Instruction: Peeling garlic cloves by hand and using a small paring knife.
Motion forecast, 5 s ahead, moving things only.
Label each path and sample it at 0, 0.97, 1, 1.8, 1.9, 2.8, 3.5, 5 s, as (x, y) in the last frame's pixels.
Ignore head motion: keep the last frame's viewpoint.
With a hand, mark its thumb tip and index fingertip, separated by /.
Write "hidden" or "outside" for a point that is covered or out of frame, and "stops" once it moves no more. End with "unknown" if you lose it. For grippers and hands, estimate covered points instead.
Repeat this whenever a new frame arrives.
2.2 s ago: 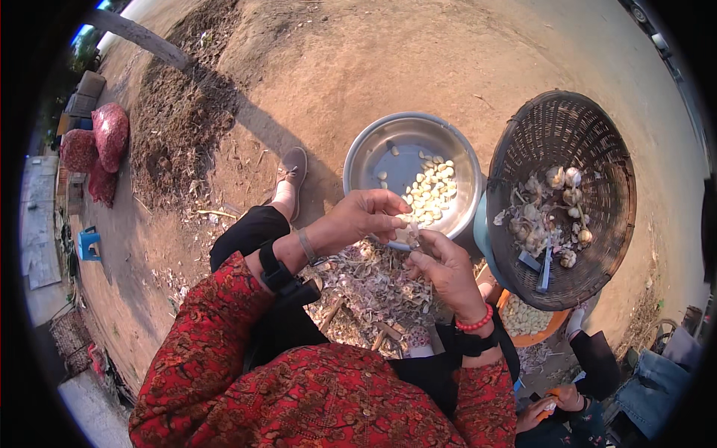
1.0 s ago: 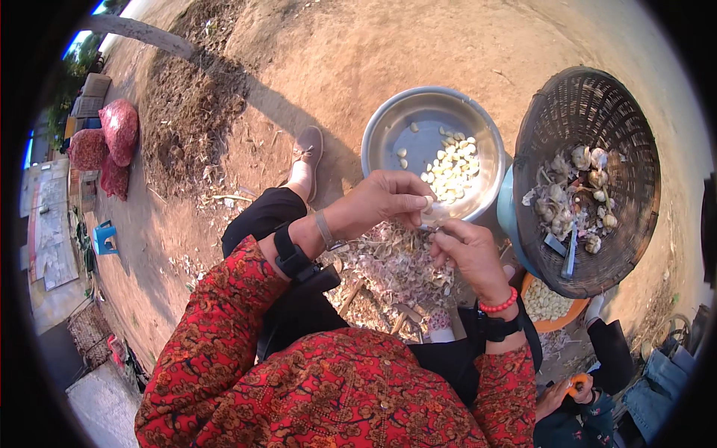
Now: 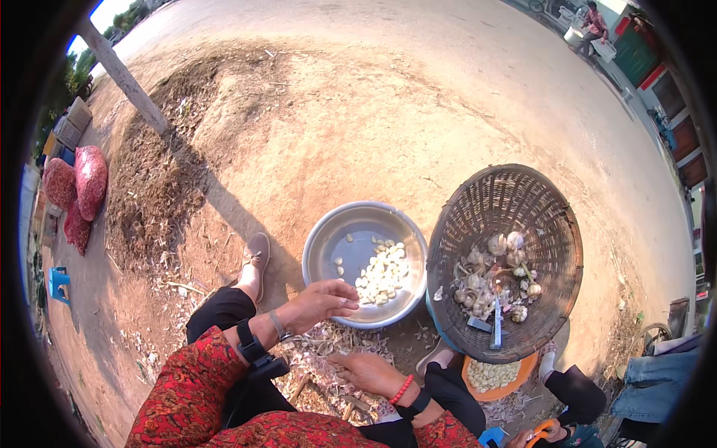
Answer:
right hand: (340, 374)/(331, 356) (337, 365)/(335, 351) (338, 365)/(336, 351) (338, 364)/(334, 346) (337, 365)/(334, 349) (335, 362)/(333, 345) (334, 362)/(333, 344) (338, 357)/(336, 339)

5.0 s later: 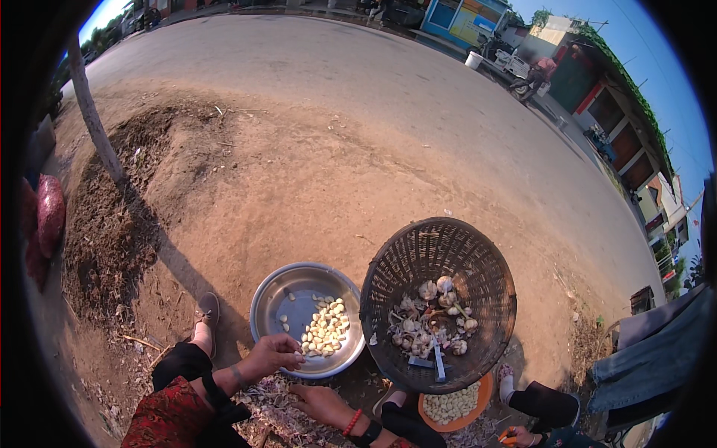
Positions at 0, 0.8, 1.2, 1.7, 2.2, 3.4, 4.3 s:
garlic clove: (300, 357) (300, 354) (308, 355) (314, 361) (315, 373) (308, 366) (307, 361)
left hand: (299, 356)/(297, 352) (296, 354)/(297, 348) (303, 348)/(305, 348) (308, 359)/(311, 357) (310, 371)/(311, 370) (304, 375)/(310, 364) (297, 353)/(305, 353)
right hand: (296, 404)/(291, 387) (301, 394)/(298, 379) (327, 368)/(326, 352) (320, 378)/(319, 362) (319, 384)/(314, 373) (310, 375)/(303, 370) (313, 371)/(304, 367)

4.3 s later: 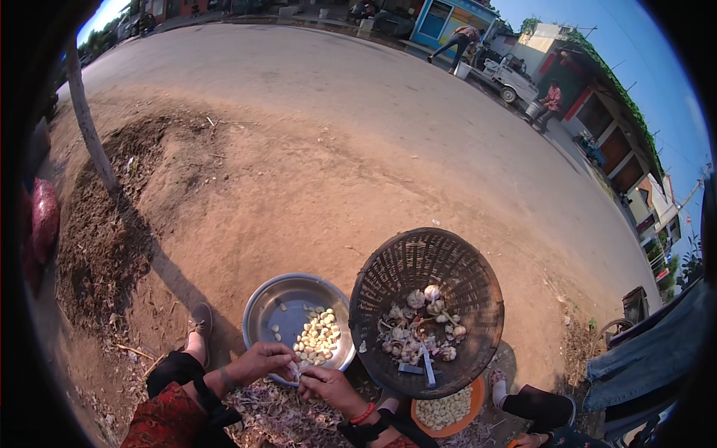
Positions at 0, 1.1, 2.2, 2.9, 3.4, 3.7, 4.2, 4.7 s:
garlic clove: (298, 368) (287, 355) (302, 370) (301, 384) (296, 395) (303, 399) hidden hidden
left hand: (288, 360)/(296, 361) (282, 355)/(282, 349) (297, 382)/(310, 362) (297, 396)/(302, 387) (286, 413)/(298, 405) (282, 413)/(301, 403) (291, 398)/(290, 388) (293, 394)/(291, 384)
right hand: (304, 378)/(295, 374) (288, 421)/(279, 406) (305, 378)/(297, 370) (299, 388)/(294, 375) (299, 401)/(290, 380) (303, 406)/(299, 389) (301, 414)/(293, 400) (301, 407)/(295, 392)

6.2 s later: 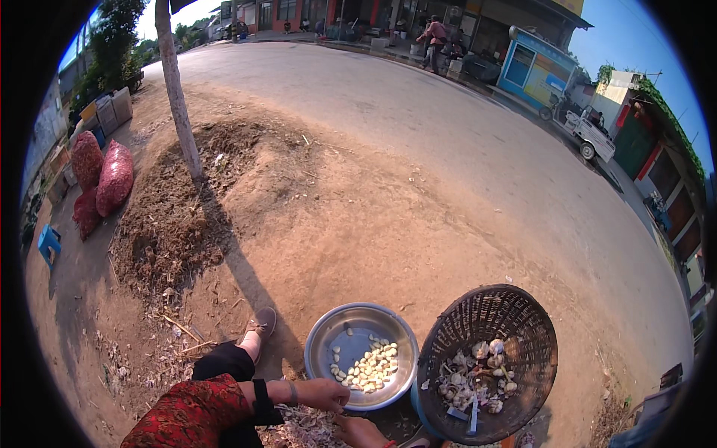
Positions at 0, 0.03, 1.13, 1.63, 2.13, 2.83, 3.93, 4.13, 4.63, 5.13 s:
left hand: (338, 411)/(339, 404) (338, 411)/(339, 404) (338, 411)/(339, 405) (339, 411)/(339, 405) (339, 412)/(339, 403) (349, 403)/(350, 400) (346, 392)/(348, 393) stops
right hand: (336, 429)/(337, 423) (336, 430)/(337, 423) (335, 428)/(337, 422) (334, 427)/(336, 421) (337, 425)/(334, 415) (331, 424)/(329, 416) (341, 416)/(342, 400) stops

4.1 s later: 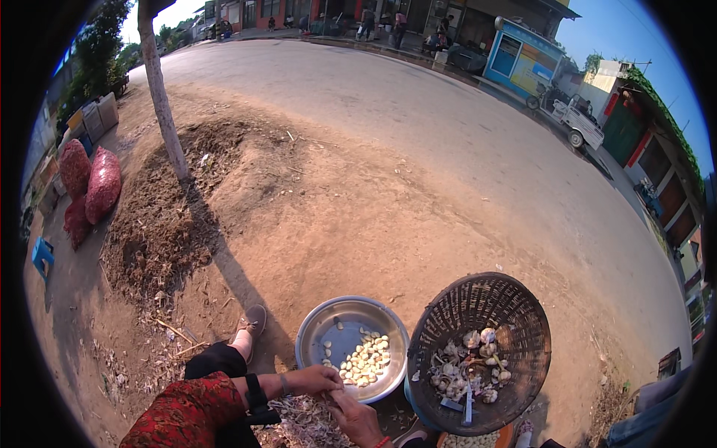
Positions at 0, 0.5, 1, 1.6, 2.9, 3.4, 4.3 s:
garlic clove: (335, 391) (334, 392) (334, 391) (335, 383) (350, 396) (348, 401) (350, 392)
left hand: (338, 386)/(341, 387) (337, 388)/(339, 390) (335, 388)/(336, 387) (335, 377)/(336, 374) (345, 393)/(349, 388) (344, 399)/(347, 396) (347, 389)/(349, 385)
right hand: (333, 411)/(333, 394) (330, 412)/(331, 396) (331, 412)/(331, 395) (330, 427)/(323, 405) (356, 403)/(351, 397) (355, 404)/(347, 402) (358, 398)/(350, 392)

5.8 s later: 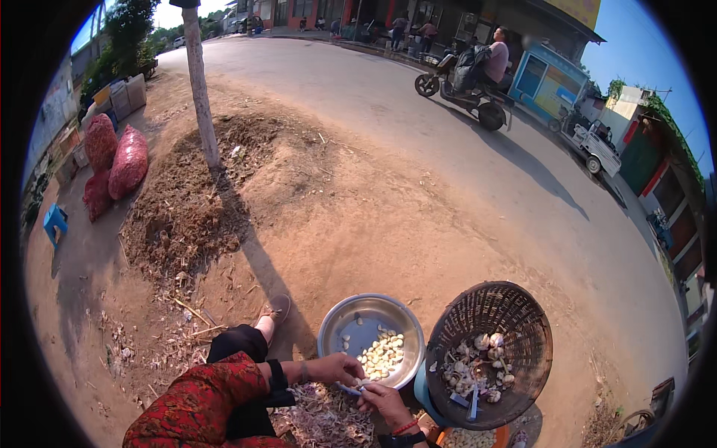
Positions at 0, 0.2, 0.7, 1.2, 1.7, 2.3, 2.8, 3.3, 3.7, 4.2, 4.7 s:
garlic clove: (362, 384) (357, 392) (347, 424) (336, 446) (329, 445) (334, 434) (336, 434) (334, 429) stops
left hand: (355, 383)/(360, 379) (352, 392)/(357, 388) (342, 425)/(347, 420) (332, 446)/(336, 441) (325, 446)/(328, 442) (328, 433)/(332, 431) (333, 437)/(335, 431) (331, 429)/(333, 426) stops
right hand: (363, 391)/(357, 388) (360, 399)/(355, 395) (350, 428)/(346, 423) outside/(334, 444) outside/(329, 444) (337, 440)/(333, 435) (339, 436)/(336, 434) (336, 432)/(332, 429) stops

